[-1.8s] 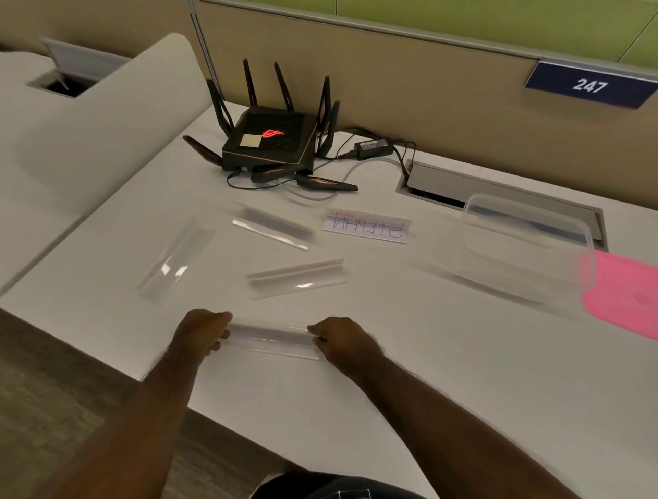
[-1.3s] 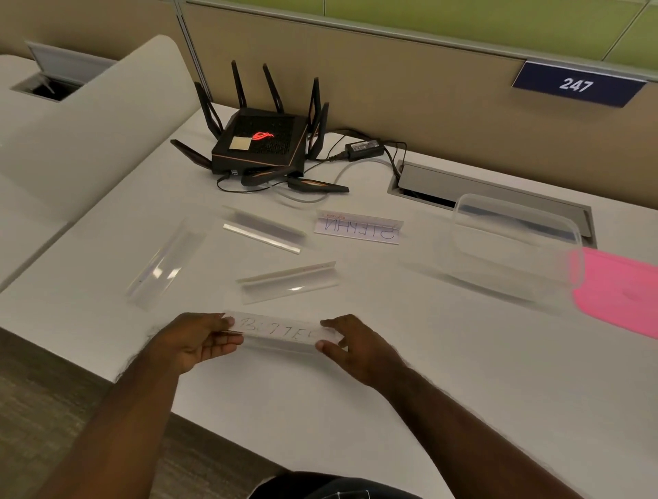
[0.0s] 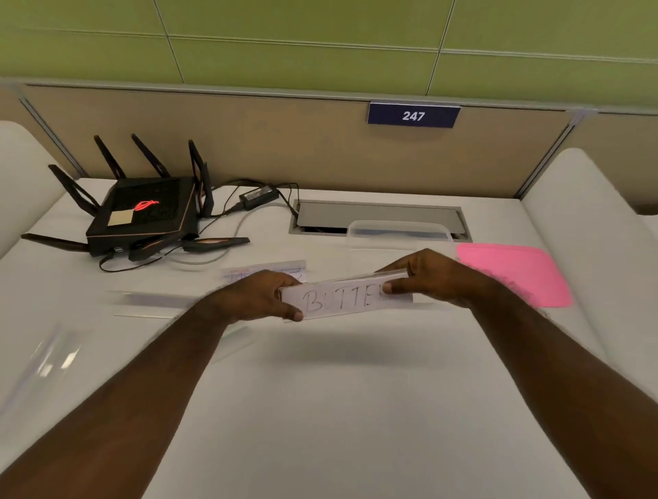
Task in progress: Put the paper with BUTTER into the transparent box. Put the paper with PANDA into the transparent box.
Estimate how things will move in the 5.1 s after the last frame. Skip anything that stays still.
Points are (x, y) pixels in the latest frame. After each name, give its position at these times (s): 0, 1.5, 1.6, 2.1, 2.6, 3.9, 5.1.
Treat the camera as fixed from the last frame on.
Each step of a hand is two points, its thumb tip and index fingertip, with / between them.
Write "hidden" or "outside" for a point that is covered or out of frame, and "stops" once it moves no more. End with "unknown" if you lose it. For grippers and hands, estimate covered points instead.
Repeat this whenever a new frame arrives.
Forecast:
BUTTER name card in clear holder: (347, 296) (407, 278) stops
PANDA name card in clear holder: (228, 343) (228, 343) (228, 343) (228, 343) (186, 361) (294, 261) (401, 254)
left hand: (302, 321)/(305, 296) (373, 261)/(370, 255) (378, 246)/(383, 237) (225, 257)/(229, 250) (127, 363)/(127, 384) (257, 277)/(253, 255) (358, 242)/(360, 243)
right hand: (382, 289)/(374, 278) (414, 274)/(419, 257) (408, 256)/(414, 245) (296, 239)/(295, 234) (227, 336)/(224, 323) (330, 264)/(331, 242) (430, 255)/(436, 248)

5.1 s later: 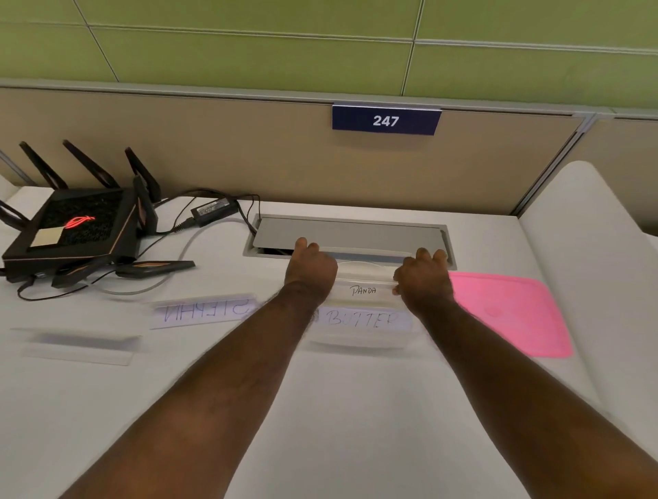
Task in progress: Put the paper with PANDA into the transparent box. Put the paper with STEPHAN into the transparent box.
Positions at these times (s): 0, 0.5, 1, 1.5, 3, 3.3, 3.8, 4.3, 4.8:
PANDA name card in clear holder: (363, 290) (360, 293) (348, 295) (348, 295) (348, 295) (348, 295) (348, 295) hidden hidden
STEPHN name card in clear holder: (204, 312) (204, 312) (204, 312) (191, 312) (163, 284) (222, 275) (343, 269) (363, 290) (363, 291)
left hand: (313, 274)/(316, 274) (318, 283)/(318, 275) (235, 254)/(243, 248) (139, 315)/(148, 295) (162, 288)/(163, 276) (133, 258)/(168, 244) (299, 278)/(303, 250) (327, 286)/(324, 270) (321, 283)/(320, 273)
right hand: (399, 290)/(407, 281) (386, 291)/(396, 278) (317, 248)/(309, 243) (231, 299)/(230, 285) (192, 306)/(207, 294) (261, 286)/(267, 275) (372, 281)/(378, 258) (389, 298)/(398, 279) (391, 296)/(399, 286)

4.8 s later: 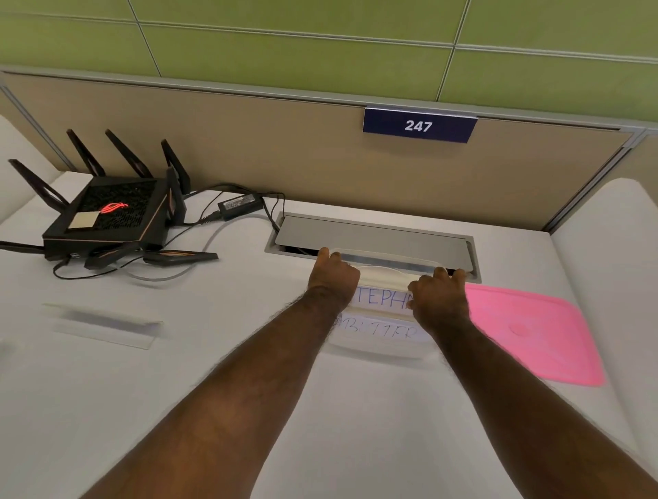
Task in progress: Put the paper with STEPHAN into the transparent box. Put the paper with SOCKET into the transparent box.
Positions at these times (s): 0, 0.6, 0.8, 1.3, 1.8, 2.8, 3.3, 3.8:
STEPHN name card in clear holder: (383, 297) (336, 302) stops
SOCKET name card in clear holder: (105, 326) (105, 326) (105, 326) (105, 326) (108, 332) (138, 308) (258, 284) (379, 292)
left hand: (341, 285)/(340, 276) (291, 262)/(301, 255) (224, 258)/(237, 248) (56, 314)/(75, 294) (74, 303)/(75, 312) (93, 305)/(93, 289) (209, 284)/(210, 272) (335, 283)/(332, 269)
right hand: (412, 305)/(420, 295) (368, 256)/(366, 241) (303, 251)/(298, 237) (150, 311)/(156, 296) (139, 326)/(138, 322) (157, 315)/(174, 308) (288, 286)/(293, 270) (414, 302)/(422, 287)

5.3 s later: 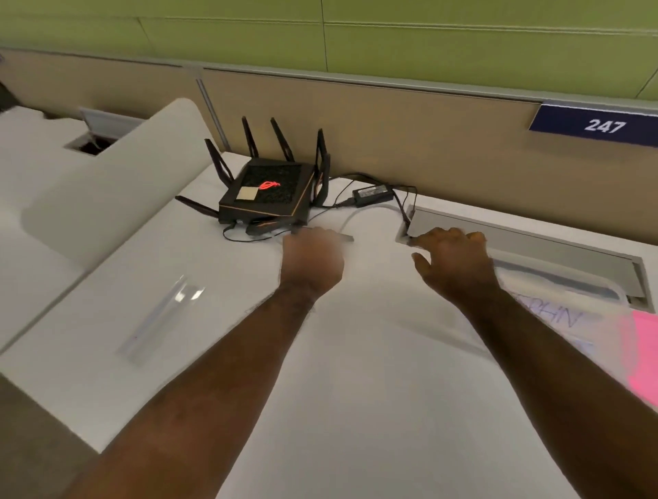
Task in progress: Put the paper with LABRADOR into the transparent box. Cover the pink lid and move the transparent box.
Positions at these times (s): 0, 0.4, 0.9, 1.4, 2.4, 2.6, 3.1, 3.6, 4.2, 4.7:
LABRADOR name card in clear holder: (161, 319) (161, 319) (161, 319) (161, 317) (340, 272) (408, 277) (550, 304) (543, 305) stops
left hand: (339, 254)/(333, 238) (188, 286)/(180, 275) (126, 324)/(134, 324) (144, 323)/(148, 323) (329, 301)/(330, 265) (387, 295)/(395, 262) (514, 306)/(526, 276) (510, 302)/(520, 276) (539, 284)/(537, 269) outside
right hand: (416, 254)/(412, 242) (275, 278)/(272, 265) (171, 313)/(161, 287) (150, 309)/(164, 300) (349, 267)/(391, 213) (431, 278)/(438, 243) (579, 304)/(586, 284) (577, 309)/(579, 297) (587, 295)/(589, 283) outside

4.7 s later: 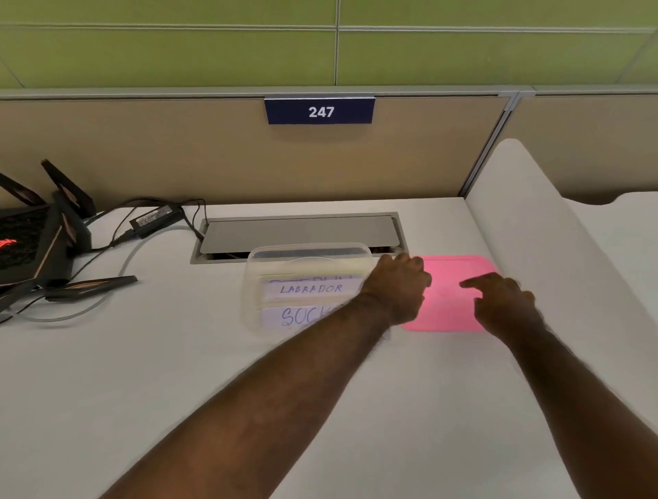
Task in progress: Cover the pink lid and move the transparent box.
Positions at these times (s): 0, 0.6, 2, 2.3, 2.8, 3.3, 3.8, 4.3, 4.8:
pink plastic lid: (450, 293) (449, 292) (323, 281) (311, 287) (317, 286) stops
left hand: (420, 297)/(422, 283) (417, 327)/(417, 319) (256, 249)/(257, 246) (247, 257)/(243, 250) (260, 249)/(255, 249) (254, 243)/(256, 255) (254, 244)/(256, 252) (255, 240)/(261, 255) (256, 241)/(258, 257)
right hand: (483, 304)/(463, 285) (492, 332)/(491, 323) (378, 246)/(378, 249) (359, 247)/(363, 265) (370, 250)/(370, 260) (366, 242)/(365, 252) (358, 235)/(364, 251) (362, 235)/(367, 246) (361, 237)/(362, 254)

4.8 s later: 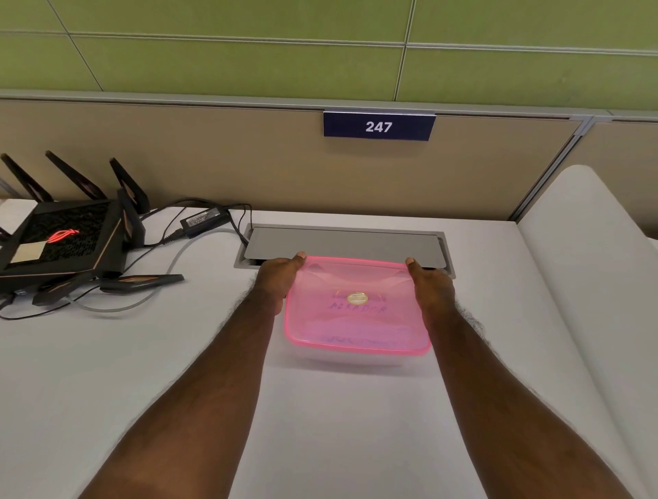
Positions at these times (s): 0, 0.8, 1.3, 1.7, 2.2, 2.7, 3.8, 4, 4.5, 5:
left hand: (303, 252)/(304, 268) (307, 252)/(308, 269) (308, 252)/(304, 263) (296, 267)/(300, 269) (297, 266)/(302, 267) (295, 263)/(303, 266) (311, 262)/(310, 270) (310, 260)/(307, 267) (314, 258)/(309, 267) (301, 326)/(293, 333)
right hand: (411, 257)/(410, 275) (411, 257)/(411, 277) (412, 258)/(409, 278) (415, 270)/(410, 276) (416, 266)/(412, 277) (415, 263)/(412, 269) (406, 261)/(413, 277) (407, 261)/(413, 276) (409, 264)/(413, 276) (420, 342)/(422, 341)

